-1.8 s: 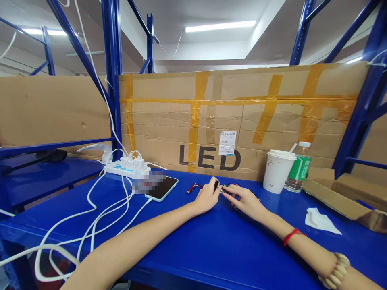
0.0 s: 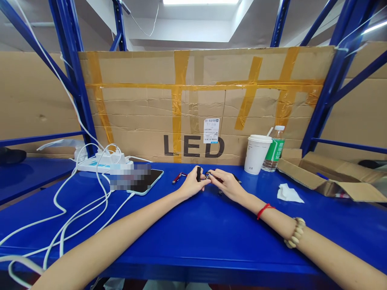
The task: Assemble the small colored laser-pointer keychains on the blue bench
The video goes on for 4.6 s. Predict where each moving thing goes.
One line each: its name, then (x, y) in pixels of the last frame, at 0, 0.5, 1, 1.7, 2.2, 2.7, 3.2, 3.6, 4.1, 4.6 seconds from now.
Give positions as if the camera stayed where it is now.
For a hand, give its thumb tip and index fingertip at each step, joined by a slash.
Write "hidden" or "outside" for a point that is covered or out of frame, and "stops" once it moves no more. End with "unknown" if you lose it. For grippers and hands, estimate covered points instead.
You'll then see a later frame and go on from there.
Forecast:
black laser-pointer keychain: (198, 174) (196, 174) (194, 173) (204, 178) (210, 177) (210, 176) (211, 176) (213, 180) (212, 181) (210, 178)
left hand: (212, 179)/(202, 175) (213, 179)/(202, 176) (208, 176)/(199, 174) (219, 186)/(207, 181) (213, 176)/(213, 184) (211, 177)/(212, 184) (211, 176)/(214, 182) (213, 182)/(217, 187) (213, 183)/(219, 183) (212, 180)/(218, 175)
right hand: (211, 177)/(208, 180) (214, 175)/(208, 175) (213, 183)/(214, 182) (212, 184)/(209, 182) (216, 170)/(213, 169) (215, 174)/(212, 173) (214, 177)/(211, 176) (218, 182)/(216, 183) (215, 183)/(218, 186) (213, 178)/(218, 183)

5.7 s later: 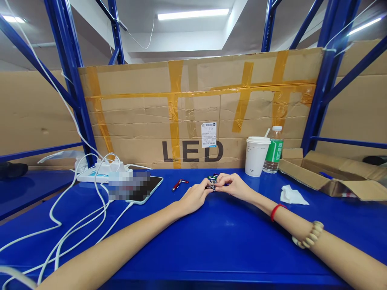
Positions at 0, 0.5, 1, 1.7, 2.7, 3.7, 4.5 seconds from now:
right hand: (215, 189)/(218, 191) (213, 187)/(219, 191) (212, 183)/(218, 189) (213, 184)/(212, 185) (211, 182)/(217, 187) (215, 186)/(216, 187) (212, 186)/(220, 189)

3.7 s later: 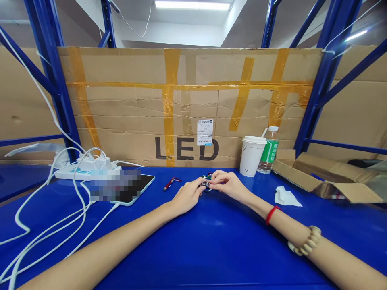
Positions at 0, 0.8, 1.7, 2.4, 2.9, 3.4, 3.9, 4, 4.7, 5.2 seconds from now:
dark red laser-pointer keychain: hidden hidden (224, 180) (217, 185) (218, 184) (216, 182) stops
right hand: (210, 187)/(210, 187) (207, 187)/(215, 190) (217, 180)/(219, 182) (214, 186)/(208, 184) (213, 187)/(210, 183) (211, 182)/(209, 182) (211, 181)/(210, 183) (210, 183)/(209, 183) (211, 185)/(209, 182) (210, 180)/(210, 185)

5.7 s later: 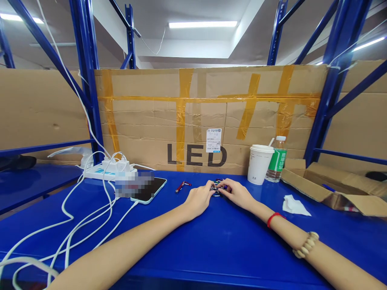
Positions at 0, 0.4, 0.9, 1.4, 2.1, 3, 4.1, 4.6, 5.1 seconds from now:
right hand: (219, 189)/(218, 189) (219, 190)/(217, 189) (219, 191)/(215, 187) (218, 190)/(216, 189) (220, 192)/(218, 191) (218, 185)/(215, 184) (218, 188)/(220, 189) (220, 180)/(218, 177) (220, 184)/(215, 180)

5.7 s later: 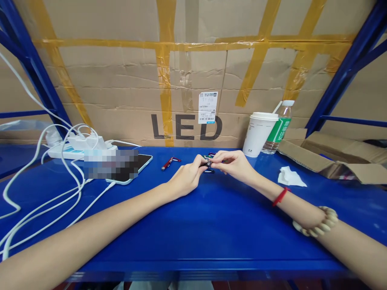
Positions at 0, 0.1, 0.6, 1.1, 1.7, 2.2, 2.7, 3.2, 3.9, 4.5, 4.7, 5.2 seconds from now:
right hand: (211, 166)/(210, 164) (212, 169)/(212, 167) (210, 173)/(214, 173) (209, 168)/(215, 172) (209, 162)/(212, 164) (211, 165)/(209, 165) (211, 171)/(213, 172) (209, 169)/(213, 172) (209, 165)/(214, 170) (209, 164)/(214, 168) (208, 163)/(214, 168) (208, 165)/(207, 160)

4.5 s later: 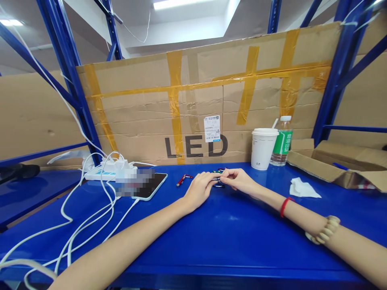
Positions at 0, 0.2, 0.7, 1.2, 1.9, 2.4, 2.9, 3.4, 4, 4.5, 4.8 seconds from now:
left hand: (216, 181)/(223, 177) (216, 181)/(222, 178) (216, 180)/(220, 178) (217, 183)/(221, 183) (217, 187)/(218, 187) (216, 182)/(216, 179) (214, 181)/(213, 179) (213, 183)/(210, 181) (210, 177)/(209, 177) (219, 186)/(218, 185) (219, 184)/(220, 185)
right hand: (219, 179)/(224, 182) (218, 178)/(224, 182) (218, 180)/(217, 176) (220, 183)/(222, 183) (218, 185)/(225, 187) (220, 173)/(224, 176) (227, 176)/(227, 178) (230, 172)/(226, 171) (230, 175)/(222, 173) (223, 181)/(217, 183) (222, 182)/(219, 180)

